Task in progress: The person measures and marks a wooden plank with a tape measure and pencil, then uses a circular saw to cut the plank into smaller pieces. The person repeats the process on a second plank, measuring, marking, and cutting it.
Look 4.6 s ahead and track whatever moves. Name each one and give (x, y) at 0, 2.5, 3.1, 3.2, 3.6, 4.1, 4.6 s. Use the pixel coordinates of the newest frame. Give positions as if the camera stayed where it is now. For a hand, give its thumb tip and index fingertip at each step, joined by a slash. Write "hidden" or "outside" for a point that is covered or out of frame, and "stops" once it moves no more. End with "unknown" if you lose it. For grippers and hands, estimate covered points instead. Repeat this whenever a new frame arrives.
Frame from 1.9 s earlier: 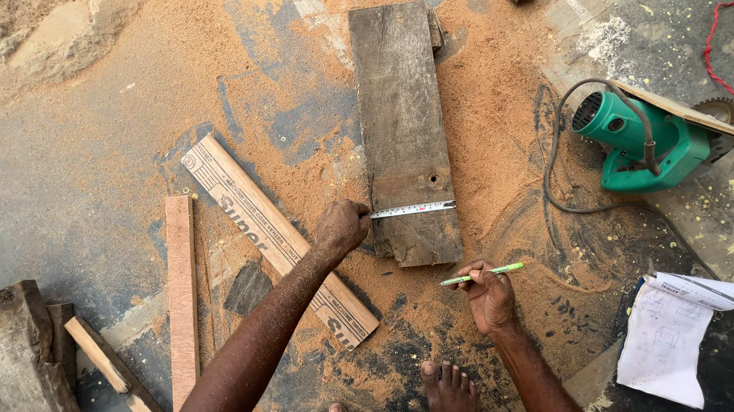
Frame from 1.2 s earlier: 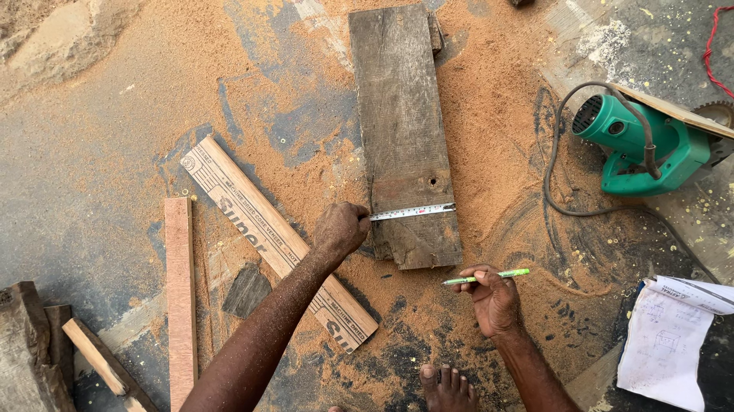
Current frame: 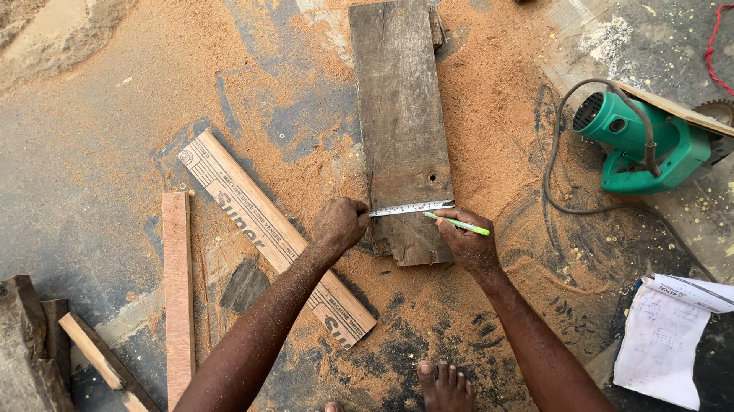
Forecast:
blue tape measure: (404, 209) (411, 184) (408, 202) stops
green pen: (458, 223) (456, 199) (452, 229) (453, 229) (453, 225) (479, 208) (473, 210)
left hand: (365, 216)/(364, 212) (375, 186)/(373, 176) (372, 207)/(372, 203) (371, 208)/(372, 204) stops
right hand: (439, 222)/(437, 214) (435, 195)/(436, 186) (439, 223)/(438, 213) (439, 223)/(439, 213) (444, 218)/(443, 207) (458, 200)/(460, 195) (457, 201)/(458, 196)

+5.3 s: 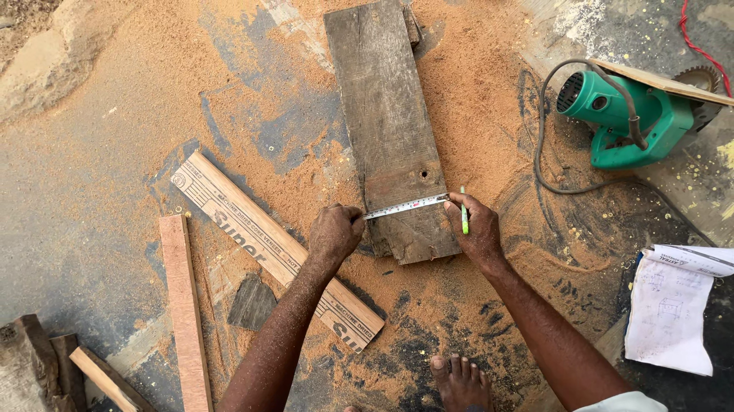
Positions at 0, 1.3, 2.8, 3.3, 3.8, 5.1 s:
blue tape measure: (399, 208) (399, 204) (395, 203) (392, 202) (384, 154) (351, 27)
green pen: (464, 212) (463, 205) (431, 217) (427, 215) (486, 225) outside
left hand: (359, 219)/(358, 213) (364, 214)/(358, 211) (366, 213)/(363, 209) (367, 214)/(364, 210) (357, 175)/(358, 176) (333, 72)/(329, 75)
right hand: (447, 205)/(452, 195) (447, 199)/(449, 196) (417, 215)/(418, 209) (418, 215)/(418, 210) (475, 231)/(472, 223) (385, 62)/(385, 61)

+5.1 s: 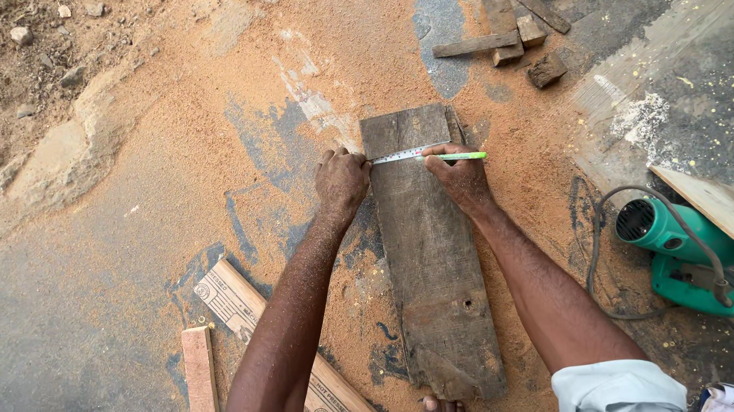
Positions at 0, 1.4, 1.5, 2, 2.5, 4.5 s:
blue tape measure: (399, 156) (395, 157) (396, 138) (311, 305) outside outside
green pen: (453, 156) (460, 148) (503, 168) outside outside outside
dark weathered plank with a hole: (431, 246) (431, 246) (431, 246) (431, 246) (408, 251) (450, 227)
narrow reddish plywood strip: (201, 373) (201, 373) (201, 373) (201, 373) (201, 373) (218, 370)
left hand: (369, 165)/(363, 164) (372, 164)/(368, 165) (366, 171)/(365, 174) (267, 393)/(263, 387) (363, 290)/(346, 281) (229, 406)/(201, 404)
right hand: (426, 161)/(425, 157) (440, 147)/(436, 143) (476, 165)/(472, 157) (564, 410)/(590, 399) (435, 355)/(448, 362) (465, 256)/(478, 258)

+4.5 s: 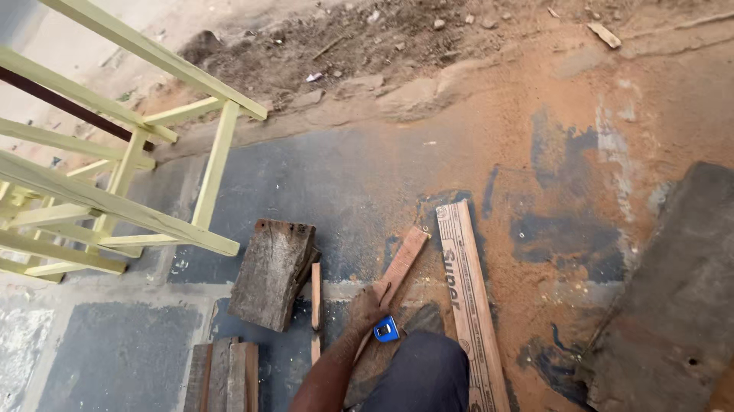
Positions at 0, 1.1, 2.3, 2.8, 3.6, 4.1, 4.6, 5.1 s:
wide plywood strip printed 'Super': (471, 307) (466, 323) (630, 299) (631, 296) (633, 295) (630, 295) (633, 291) (634, 290)
narrow reddish plywood strip: (388, 286) (373, 239) stops
left hand: (389, 309)/(373, 294) (463, 263)/(438, 258) (676, 291)/(642, 231) stops
right hand: (681, 360)/(691, 381) outside/(499, 378) outside outside stops

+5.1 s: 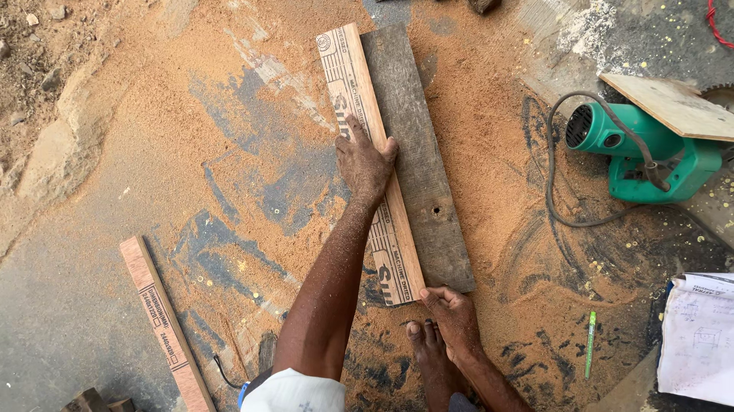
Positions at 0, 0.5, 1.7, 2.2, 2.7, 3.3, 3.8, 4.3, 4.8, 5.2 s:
wide plywood strip printed 'Super': (370, 169) (371, 169) (376, 177) (365, 122) (387, 185) (389, 180) (386, 174) (366, 177) stops
green circular saw: (649, 142) (649, 142) (649, 142) (649, 142) (649, 142) (649, 142) (649, 142) (660, 146) (672, 107) (658, 52)
left hand: (394, 140)/(345, 116) (394, 141)/(346, 117) (388, 152)/(357, 120) (391, 172)/(363, 101) (383, 162)/(377, 116) (390, 173)/(379, 119) (388, 177)/(381, 129) (369, 168)/(357, 101) (373, 166)/(361, 99) (378, 161)/(366, 91)

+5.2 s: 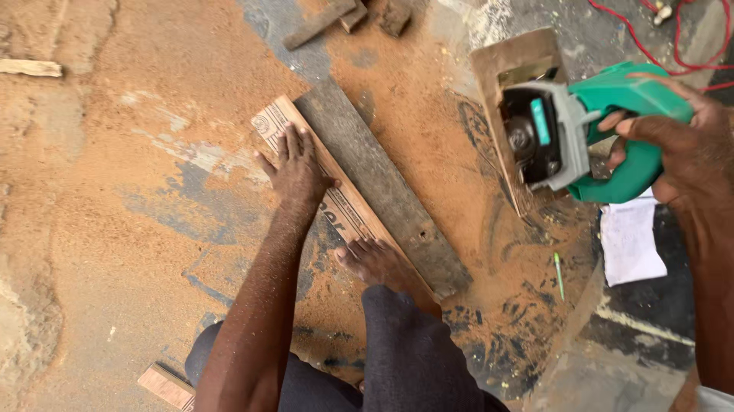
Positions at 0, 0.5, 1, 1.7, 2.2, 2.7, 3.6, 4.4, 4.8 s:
green circular saw: (585, 132) (511, 301) (501, 304) (497, 300) (489, 289) (475, 272) (445, 224) (410, 171) (390, 140)
right hand: (622, 132)/(619, 90) (524, 337)/(528, 297) (510, 345)/(513, 305) (508, 341)/(509, 303) (496, 326)/(497, 289) (485, 306)/(486, 269) (454, 256)/(459, 221) (414, 198)/(421, 164) (394, 164)/(402, 130)

